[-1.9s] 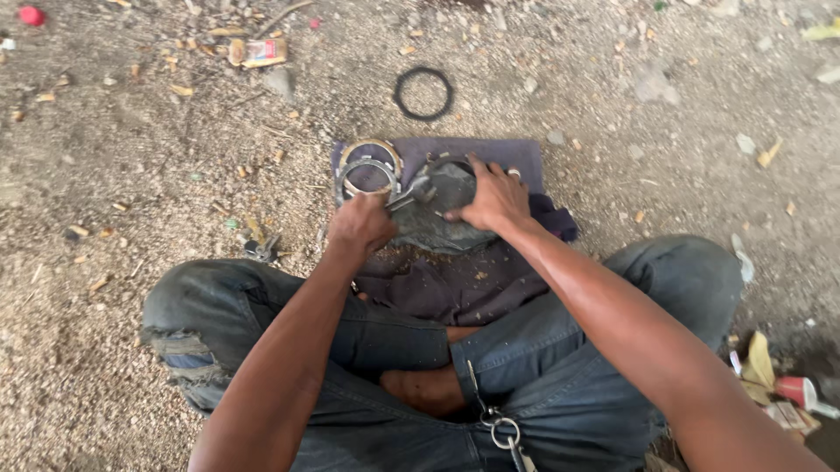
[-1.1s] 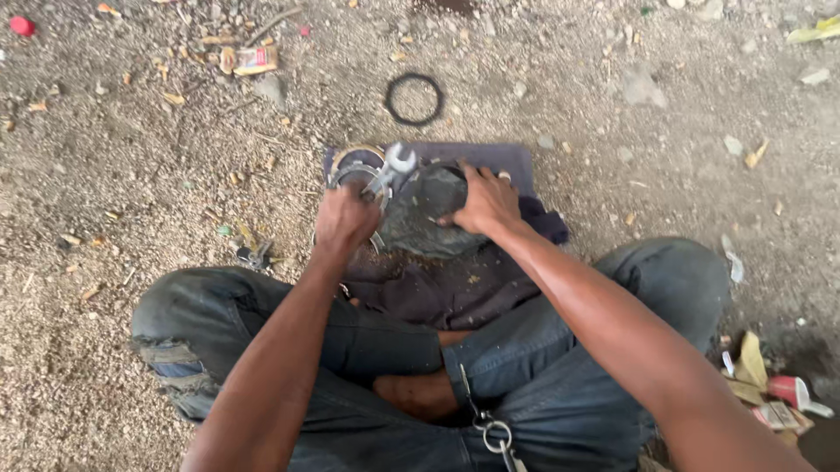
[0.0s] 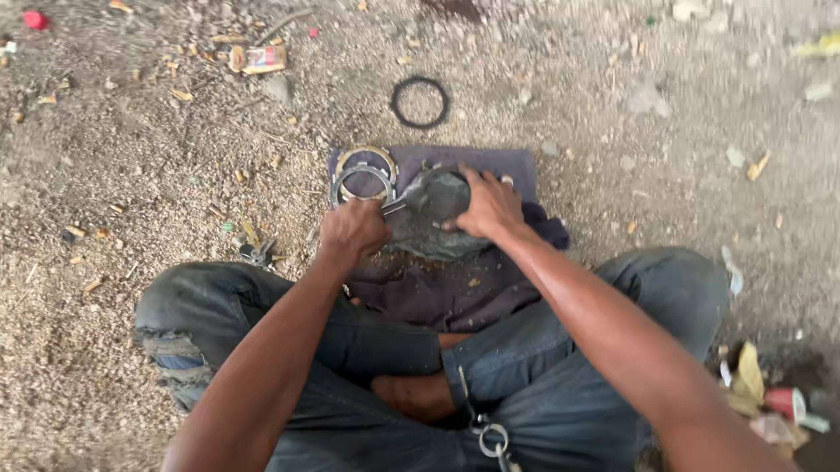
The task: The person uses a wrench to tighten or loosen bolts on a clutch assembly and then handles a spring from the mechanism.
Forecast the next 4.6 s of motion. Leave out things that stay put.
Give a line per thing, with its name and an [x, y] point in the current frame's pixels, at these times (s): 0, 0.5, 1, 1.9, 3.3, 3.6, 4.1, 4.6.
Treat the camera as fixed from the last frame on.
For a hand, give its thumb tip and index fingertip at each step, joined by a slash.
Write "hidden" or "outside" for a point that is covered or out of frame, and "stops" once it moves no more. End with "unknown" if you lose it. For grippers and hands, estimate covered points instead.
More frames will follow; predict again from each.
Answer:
silver open-end wrench: [381, 211] [379, 191] [385, 202] [384, 210] [384, 213] [385, 220] [370, 190] [379, 213]
left hand: [376, 219]/[374, 218] [376, 205]/[371, 196] [382, 217]/[380, 213] [384, 225]/[379, 223] [388, 223]/[375, 219] [388, 231]/[380, 230] [371, 204]/[369, 194] [374, 220]/[369, 219]

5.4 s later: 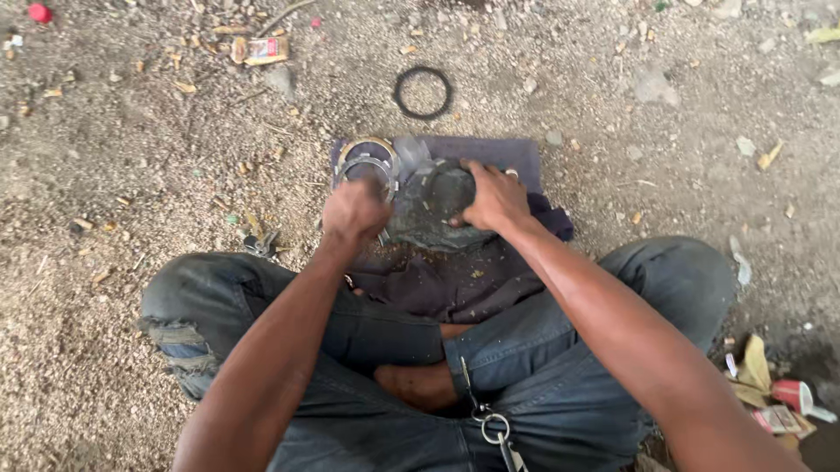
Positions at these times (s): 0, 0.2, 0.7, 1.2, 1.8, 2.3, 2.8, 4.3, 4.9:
silver open-end wrench: [379, 187] [382, 184] [393, 209] [386, 204] [387, 195] [392, 197] [393, 208] [389, 208] [389, 202]
left hand: [385, 204]/[377, 197] [382, 198]/[374, 199] [392, 219]/[387, 212] [397, 224]/[377, 222] [397, 209]/[381, 208] [390, 208]/[385, 207] [392, 224]/[386, 221] [390, 219]/[382, 217] [392, 215]/[385, 210]

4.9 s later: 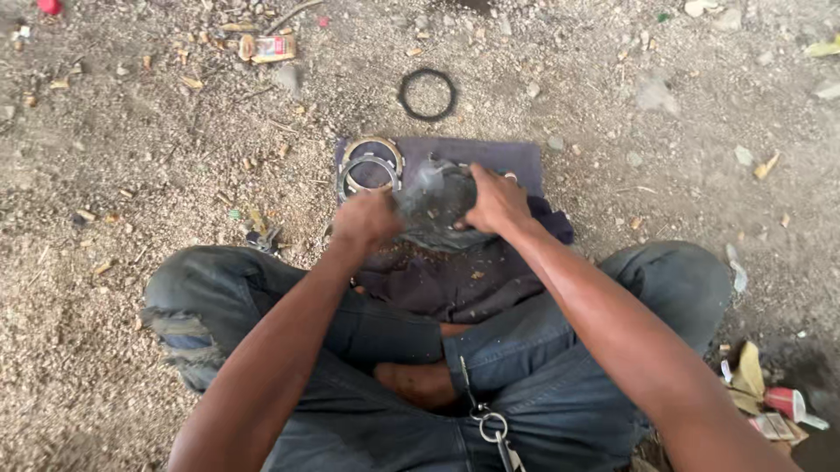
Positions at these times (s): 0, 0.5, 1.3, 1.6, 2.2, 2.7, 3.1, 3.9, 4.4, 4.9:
silver open-end wrench: [391, 202] [384, 190] [388, 213] [390, 215] [391, 184] [390, 182] [446, 184] [505, 178] [488, 179] [486, 183]
dark clutch plate ring: [450, 190] [449, 192] [452, 189] [453, 193] [438, 189] [429, 182] [427, 190] [428, 182] [418, 192] [419, 192]
left hand: [394, 214]/[387, 209] [384, 203]/[385, 196] [388, 218]/[380, 217] [392, 226]/[388, 220] [395, 187]/[389, 189] [397, 180]/[396, 181] [438, 197]/[436, 186] [451, 210]/[412, 146] [436, 225]/[390, 163] [439, 226]/[392, 167]
right hand: [458, 227]/[477, 165] [455, 226]/[470, 168] [455, 225]/[473, 166] [456, 225]/[475, 167] [451, 204]/[471, 144] [435, 199]/[436, 175] [469, 213]/[453, 204] [500, 184]/[511, 193] [478, 185]/[489, 196] [478, 182]/[486, 201]

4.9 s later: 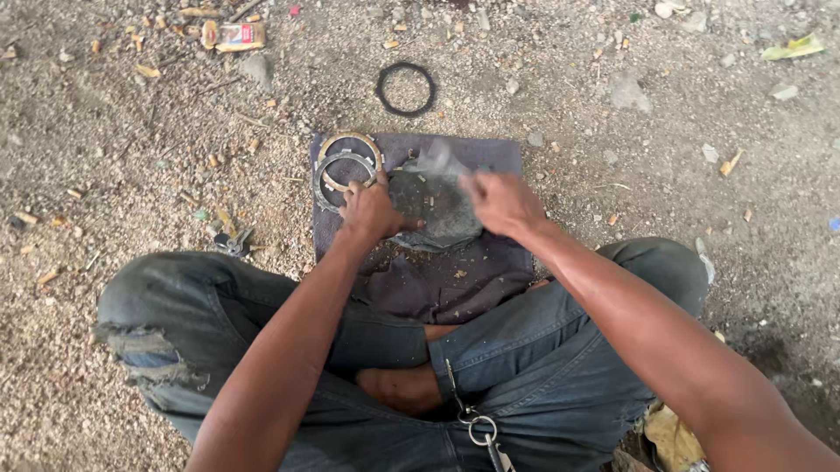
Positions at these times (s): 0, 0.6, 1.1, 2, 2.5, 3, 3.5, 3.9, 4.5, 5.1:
silver open-end wrench: [472, 187] [465, 195] [477, 182] [463, 204] [498, 166] [474, 215] [475, 193] [485, 183] [466, 202] [464, 214]
right hand: [465, 186]/[471, 205] [454, 193]/[462, 215] [468, 173]/[478, 199] [456, 206]/[468, 215] [492, 166]/[494, 194] [465, 210]/[476, 215] [471, 191]/[475, 203] [479, 179]/[481, 201] [464, 204]/[472, 209] [451, 210]/[466, 216]

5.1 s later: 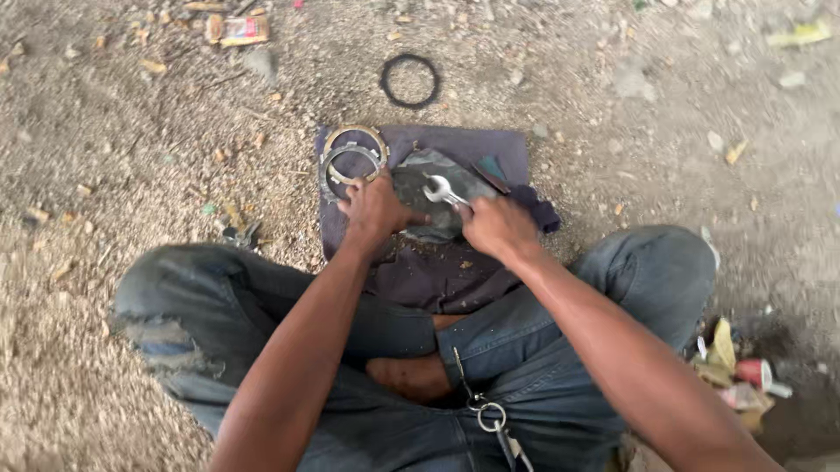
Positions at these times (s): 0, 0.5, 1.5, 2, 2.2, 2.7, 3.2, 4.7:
silver open-end wrench: [470, 208] [487, 171] [494, 174] [470, 192] [475, 214] [492, 171] [478, 197] [488, 185]
right hand: [457, 205]/[472, 210] [478, 170]/[483, 186] [488, 177]/[491, 197] [467, 193]/[471, 196] [462, 210]/[467, 186] [486, 167]/[484, 188] [472, 200]/[482, 207] [478, 179]/[479, 195]

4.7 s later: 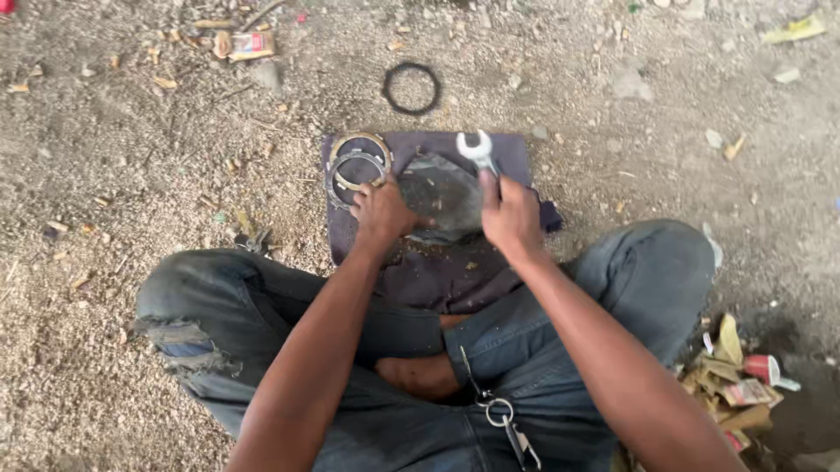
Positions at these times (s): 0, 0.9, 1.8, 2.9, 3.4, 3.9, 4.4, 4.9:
silver open-end wrench: [492, 181] [473, 211] [474, 211] [481, 196] [495, 178] [498, 169] [484, 182] [484, 192]
right hand: [482, 175]/[484, 191] [459, 206]/[475, 218] [455, 206]/[467, 206] [463, 199]/[470, 198] [486, 167]/[486, 202] [485, 159]/[494, 192] [474, 178]/[488, 207] [477, 195]/[488, 207]

